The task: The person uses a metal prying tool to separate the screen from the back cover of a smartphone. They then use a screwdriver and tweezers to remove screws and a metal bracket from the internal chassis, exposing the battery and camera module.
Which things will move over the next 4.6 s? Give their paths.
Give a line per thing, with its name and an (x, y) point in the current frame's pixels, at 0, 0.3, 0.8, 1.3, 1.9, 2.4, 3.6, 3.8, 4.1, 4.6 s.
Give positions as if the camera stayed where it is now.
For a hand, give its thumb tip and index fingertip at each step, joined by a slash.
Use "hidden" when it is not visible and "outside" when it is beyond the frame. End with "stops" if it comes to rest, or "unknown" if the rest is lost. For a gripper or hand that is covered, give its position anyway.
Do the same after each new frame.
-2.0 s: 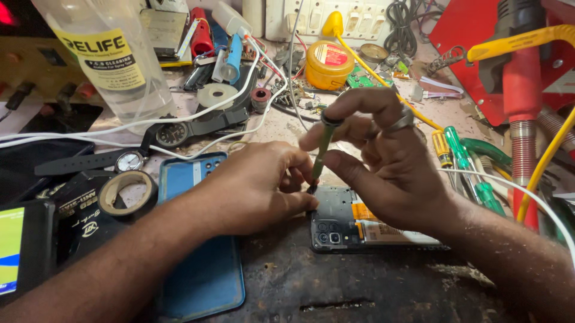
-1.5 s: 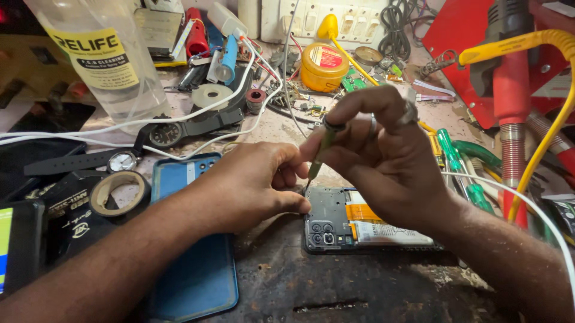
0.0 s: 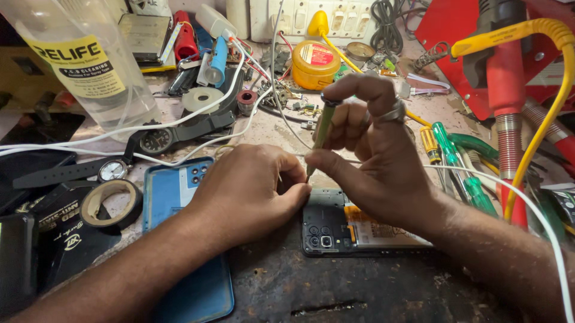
green precision screwdriver: (320, 137) (356, 101) (348, 109) (345, 122) (318, 152) (323, 163) (316, 159) (318, 160) (310, 165) (313, 166)
opened smartphone with exposed battery: (377, 228) (378, 224) (378, 224) (382, 222) (368, 212) (361, 207) (363, 203) (360, 206) (362, 211) (360, 211)
left hand: (304, 193)/(298, 184) (306, 187)/(298, 183) (298, 157)/(295, 158) (320, 270)/(315, 164) (309, 247)/(311, 145) (307, 244)/(306, 149) (301, 243)/(309, 189) (301, 242)/(299, 199) (300, 238)/(297, 203) (298, 217)/(300, 202)
right hand: (307, 164)/(325, 89) (348, 117)/(389, 41) (339, 125)/(374, 63) (339, 144)/(370, 77) (319, 173)/(334, 106) (309, 188)/(345, 120) (311, 188)/(328, 126) (313, 186)/(330, 122) (317, 189)/(324, 123) (320, 188)/(332, 128)

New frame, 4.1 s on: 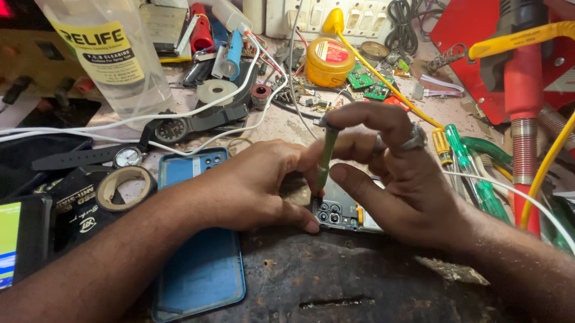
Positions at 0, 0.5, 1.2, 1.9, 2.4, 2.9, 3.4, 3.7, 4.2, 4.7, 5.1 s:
green precision screwdriver: (325, 160) (329, 161) (343, 147) (381, 103) (374, 109) (368, 113) (364, 117) (334, 164) (329, 169) (330, 175) (328, 183)
opened smartphone with exposed battery: (374, 208) (371, 209) (385, 209) (390, 210) (390, 210) (390, 210) (390, 210) (379, 209) stops
left hand: (311, 232)/(308, 198) (309, 212)/(312, 198) (313, 203)/(308, 197) (310, 156)/(304, 147) (304, 154)/(301, 149) (308, 155)/(309, 149) (297, 184)/(293, 164) (308, 249)/(316, 165) (308, 249)/(321, 190) (308, 247)/(327, 195) (309, 246)/(334, 195)
right hand: (331, 184)/(342, 119) (334, 183)/(350, 124) (337, 166)/(359, 106) (370, 116)/(419, 50) (361, 123)/(397, 63) (356, 128)/(389, 67) (354, 135)/(386, 69) (334, 188)/(358, 116) (332, 194)/(350, 126) (332, 202)/(352, 138) (315, 221)/(353, 150)

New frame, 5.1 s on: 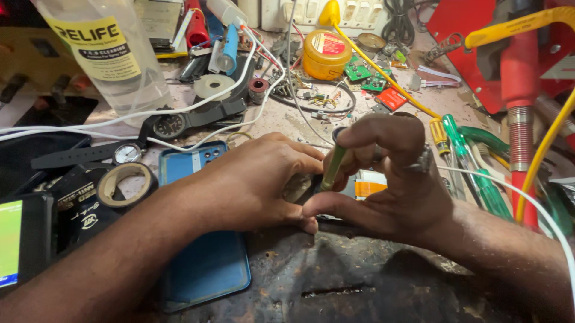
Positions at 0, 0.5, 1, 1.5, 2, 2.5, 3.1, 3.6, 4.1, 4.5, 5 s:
green precision screwdriver: (331, 172) (333, 173) (331, 178) (339, 184) (333, 181) (329, 184) (336, 175) (383, 97) (371, 124) (380, 139) (371, 145)
opened smartphone with exposed battery: (377, 196) (376, 197) (375, 199) (377, 199) (377, 194) (378, 195) (379, 200) (387, 202) stops
left hand: (312, 234)/(336, 184) (310, 242)/(333, 188) (310, 235)/(321, 186) (315, 228)/(329, 189) (308, 227)/(307, 214) (310, 223)/(310, 213) (312, 222)/(307, 212) (304, 154)/(300, 151) (293, 132)/(298, 123) (310, 163)/(300, 150) (334, 200)/(324, 147)
right hand: (318, 210)/(355, 139) (330, 193)/(354, 135) (334, 190)/(353, 134) (333, 199)/(361, 148) (330, 206)/(356, 148) (335, 204)/(359, 145) (336, 186)/(361, 122) (370, 112)/(392, 53) (374, 131)/(354, 86) (376, 141)/(370, 124) (389, 255)/(360, 162)

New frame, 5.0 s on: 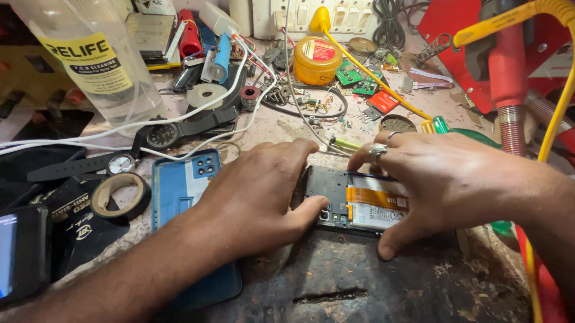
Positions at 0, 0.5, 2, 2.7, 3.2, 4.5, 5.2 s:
opened smartphone with exposed battery: (374, 203) (348, 195) (337, 199) (336, 211) (335, 210) (340, 212) (326, 195)
metal tweezers: hidden hidden hidden hidden hidden (393, 185) (387, 243)
left hand: (322, 203)/(311, 150) (306, 168)/(301, 146) (304, 233)/(307, 149) (291, 244)/(312, 134) (281, 240)/(310, 127) (290, 242)/(300, 131) (280, 229)/(280, 166)
right hand: (379, 257)/(350, 164) (340, 232)/(326, 160) (340, 237)/(324, 159) (462, 159)/(446, 142) (446, 140)/(430, 111) (334, 201)/(329, 183) (342, 240)/(336, 221)

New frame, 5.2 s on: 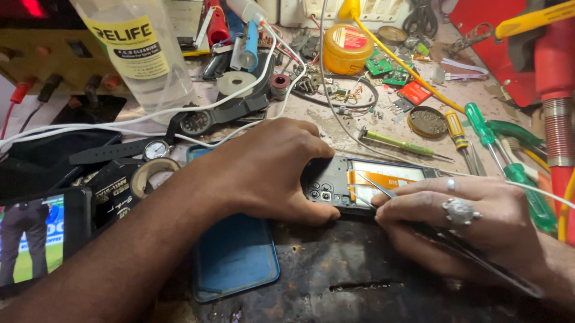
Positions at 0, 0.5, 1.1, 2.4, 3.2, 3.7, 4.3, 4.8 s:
opened smartphone with exposed battery: (373, 187) (376, 186) (381, 187) (387, 190) (389, 192) (389, 192) (385, 194) (385, 196)
metal tweezers: (442, 235) (438, 234) (441, 232) (435, 210) (481, 176) (525, 106) (425, 188) (424, 188)
left hand: (327, 219)/(323, 157) (331, 220)/(314, 171) (340, 221)/(316, 175) (342, 240)/(336, 162) (370, 127)/(334, 48) (244, 61)/(294, 55) (333, 172)/(302, 157) (384, 261)/(357, 258)
right hand: (391, 231)/(388, 212) (387, 230)/(378, 209) (389, 228)/(381, 207) (379, 213)/(382, 189) (428, 145)/(425, 137) (548, 106)/(497, 76) (386, 244)/(400, 181) (387, 227)/(391, 166)

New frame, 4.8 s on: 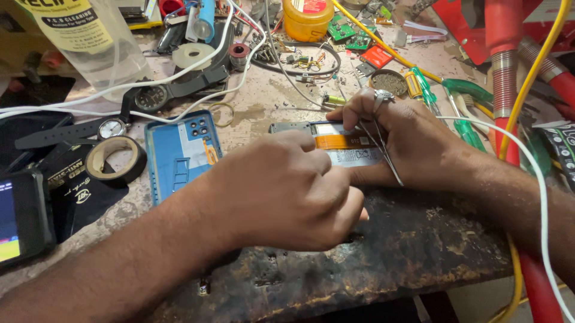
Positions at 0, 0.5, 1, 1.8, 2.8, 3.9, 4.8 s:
opened smartphone with exposed battery: (340, 148) (337, 151) (338, 153) (339, 148) (328, 147) (331, 142) (328, 139)
metal tweezers: (375, 138) (376, 139) (377, 141) (404, 127) (384, 161) (412, 117) (393, 167)
left hand: (334, 203)/(307, 201) (345, 289)/(342, 269) (350, 303)/(347, 290) (305, 149)/(290, 97) (295, 190)/(284, 122) (302, 183)/(280, 128) (303, 176)/(275, 131)
right hand: (343, 177)/(345, 121) (337, 187)/(353, 132) (338, 187)/(354, 135) (366, 119)/(350, 96) (345, 167)/(338, 145) (355, 130)/(350, 111) (333, 169)/(354, 159)

